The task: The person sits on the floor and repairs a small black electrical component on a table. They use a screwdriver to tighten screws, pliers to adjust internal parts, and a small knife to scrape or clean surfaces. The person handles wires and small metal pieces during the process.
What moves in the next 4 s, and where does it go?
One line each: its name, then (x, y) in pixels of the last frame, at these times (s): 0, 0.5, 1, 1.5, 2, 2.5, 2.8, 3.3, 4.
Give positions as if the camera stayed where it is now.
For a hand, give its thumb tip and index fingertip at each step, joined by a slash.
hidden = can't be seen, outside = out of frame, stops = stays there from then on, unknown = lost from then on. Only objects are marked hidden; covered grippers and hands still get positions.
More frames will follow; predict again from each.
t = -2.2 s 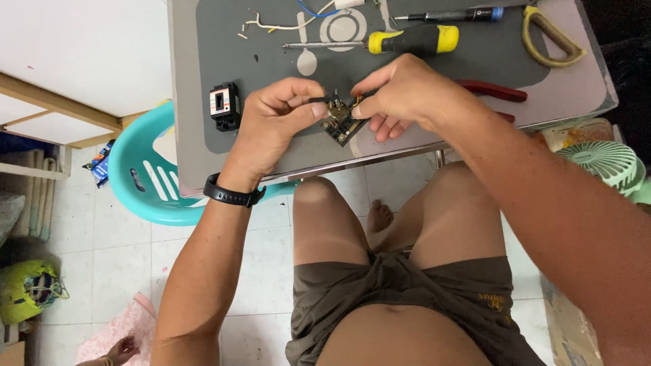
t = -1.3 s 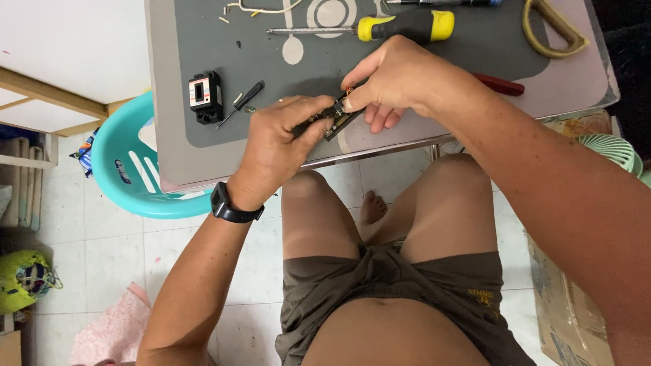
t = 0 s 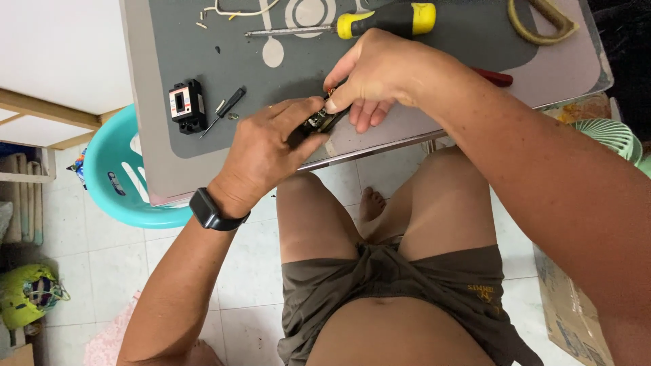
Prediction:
black circuit breaker base with exposed mechanism: (319, 120) (321, 118) (322, 115) (320, 109) (321, 111) (320, 106) (317, 109) stops
left hand: (325, 133)/(319, 102) (323, 134)/(322, 100) (323, 138)/(322, 100) (326, 128)/(318, 98) (325, 128)/(318, 100) (316, 123)/(315, 91) (317, 122)/(318, 94) (320, 126)/(320, 96) (314, 121)/(321, 94)
right hand: (328, 111)/(326, 96) (333, 109)/(328, 93) (355, 110)/(341, 79) (346, 118)/(332, 106) (348, 102)/(338, 99) (343, 133)/(343, 87) (341, 115)/(340, 83) (336, 114)/(326, 105) (342, 125)/(324, 90)

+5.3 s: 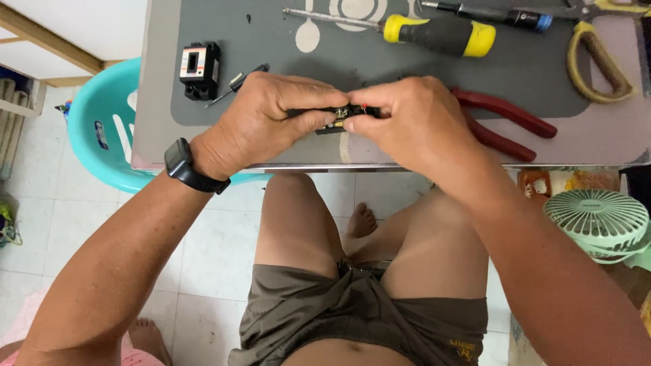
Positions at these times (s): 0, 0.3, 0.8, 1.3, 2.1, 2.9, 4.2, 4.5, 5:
black circuit breaker base with exposed mechanism: (341, 117) (342, 115) (346, 114) (342, 114) (346, 115) (341, 113) (342, 110) (339, 109) (315, 86)
left hand: (333, 115)/(347, 99) (334, 115)/(349, 97) (335, 114)/(350, 97) (332, 113)/(345, 97) (336, 118)/(356, 97) (334, 130)/(348, 100) (344, 119)/(352, 99) (334, 127)/(350, 98) (310, 103)/(318, 74)
right hand: (352, 121)/(343, 106) (349, 121)/(345, 101) (362, 118)/(348, 97) (353, 120)/(343, 102) (366, 124)/(337, 107) (396, 131)/(393, 105) (375, 123)/(374, 87) (450, 122)/(451, 99) (459, 52)/(462, 10)

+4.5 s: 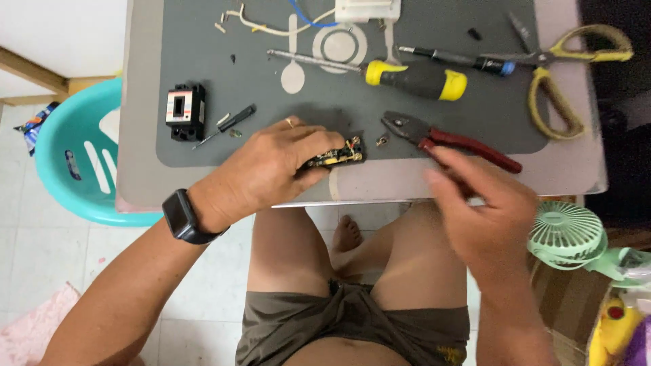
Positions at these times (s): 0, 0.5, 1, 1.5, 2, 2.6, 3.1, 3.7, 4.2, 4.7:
black circuit breaker base with exposed mechanism: (331, 155) (308, 134) (305, 137) (304, 137) (304, 138) (306, 139) (308, 138) (305, 135) (322, 118) (350, 137)
large yellow and black screwdriver: (392, 75) (392, 75) (362, 45) (354, 45) stops
small metal screw: hidden hidden (398, 79) (398, 79) hidden hidden (387, 92) (406, 101) (347, 122) hidden
left hand: (326, 170)/(342, 146) (302, 149)/(310, 124) (293, 152)/(306, 128) (291, 156)/(307, 123) (291, 156)/(306, 126) (298, 158)/(307, 128) (299, 159)/(308, 128) (299, 157)/(303, 124) (304, 135)/(313, 102) (346, 165)/(336, 126)
right hand: (435, 169)/(435, 150) (439, 102)/(440, 68) (408, 60)/(395, 19) (410, 77)/(406, 82) (412, 77)/(411, 92) (389, 83)/(404, 100) (399, 91)/(382, 92) (418, 104)/(402, 101) (357, 127)/(352, 116) (381, 78)/(372, 83)

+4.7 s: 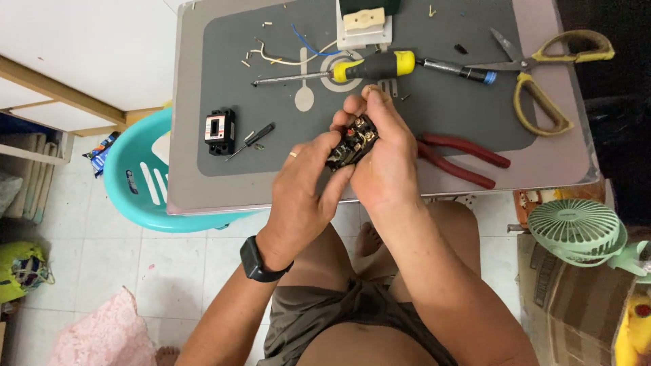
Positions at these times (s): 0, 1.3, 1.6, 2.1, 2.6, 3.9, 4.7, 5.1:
black circuit breaker base with exposed mechanism: (352, 142) (364, 149) (359, 134) (353, 127) (350, 132) (318, 131) (306, 119) (296, 122)
small metal screw: hidden hidden hidden hidden hidden (319, 142) (302, 131) (296, 126)
left hand: (351, 166)/(339, 135) (367, 187)/(345, 138) (359, 161)/(339, 121) (352, 153)/(338, 117) (350, 160)/(341, 119) (301, 155)/(308, 128) (293, 146)/(301, 133) (283, 145)/(298, 129)
right hand: (374, 94)/(368, 99) (383, 91)/(372, 96) (381, 83)/(373, 88) (372, 76)/(365, 80) (366, 78)/(359, 83) (329, 137)/(318, 139) (310, 148)/(295, 120) (397, 74)/(384, 39)

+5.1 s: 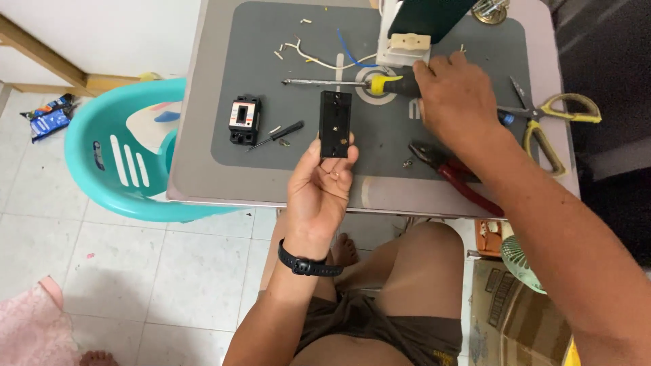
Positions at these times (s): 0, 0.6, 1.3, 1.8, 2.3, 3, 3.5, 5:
black circuit breaker base with exposed mechanism: (335, 124) (327, 119) (334, 122) (338, 123) (348, 130) (354, 134) (352, 131) (354, 122)
large yellow and black screwdriver: (389, 84) (520, 114) (523, 177) (522, 178) (530, 184) (545, 198) (536, 205) (531, 164)
small metal screw: (336, 128) (328, 123) (335, 127) (340, 129) (351, 135) (356, 140) (356, 136) (358, 128)
left hand: (318, 145)/(333, 132) (310, 140)/(322, 123) (316, 144)/(323, 127) (321, 145)/(323, 128) (335, 151)/(330, 130) (337, 154)/(335, 132) (337, 151)/(336, 129) (340, 139)/(330, 121)
right hand: (424, 98)/(421, 63) (586, 136)/(578, 98) (583, 208)/(606, 176) (580, 209)/(600, 175) unknown

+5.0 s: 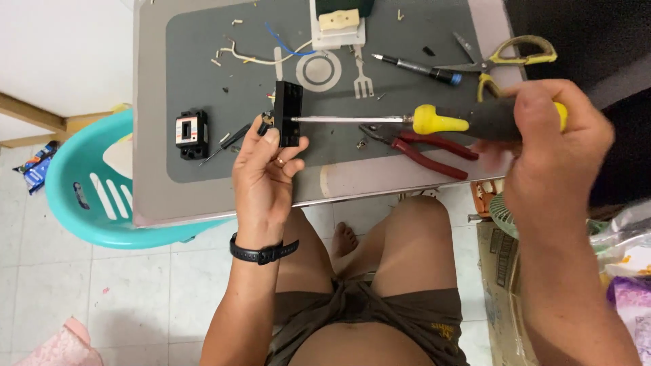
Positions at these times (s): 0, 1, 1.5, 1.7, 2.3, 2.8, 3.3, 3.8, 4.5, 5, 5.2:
black circuit breaker base with exposed mechanism: (286, 114) (261, 119) (270, 117) (271, 117) (274, 125) (309, 160) (314, 181) (317, 189) (328, 188) stops
large yellow and black screwdriver: (453, 120) (344, 93) stops
slim black precision screwdriver with blue cap: (419, 68) (403, 62) (338, 144) (336, 150) (353, 151) (373, 174) (378, 191) (367, 203) (362, 208) (358, 208) (356, 207)
small metal screw: (292, 119) (262, 125) (270, 122) (272, 124) hidden hidden hidden hidden hidden hidden hidden
left hand: (273, 134)/(265, 117) (244, 142)/(269, 123) (252, 143)/(267, 116) (251, 141)/(268, 110) (265, 158)/(244, 117) (301, 194)/(268, 142) (304, 217)/(290, 165) (307, 222)/(300, 171) (318, 221)/(310, 171) (315, 217)/(305, 169) (313, 218)/(303, 167)
right hand: (521, 92)/(504, 105) (422, 74)/(422, 56) (361, 150)/(362, 140) (355, 154)/(356, 148) (373, 154)/(369, 150) (385, 183)/(381, 180) (385, 205)/(383, 198) (376, 205)/(369, 207) (361, 220)/(363, 217) (367, 210)/(355, 213) (362, 216)/(362, 222)

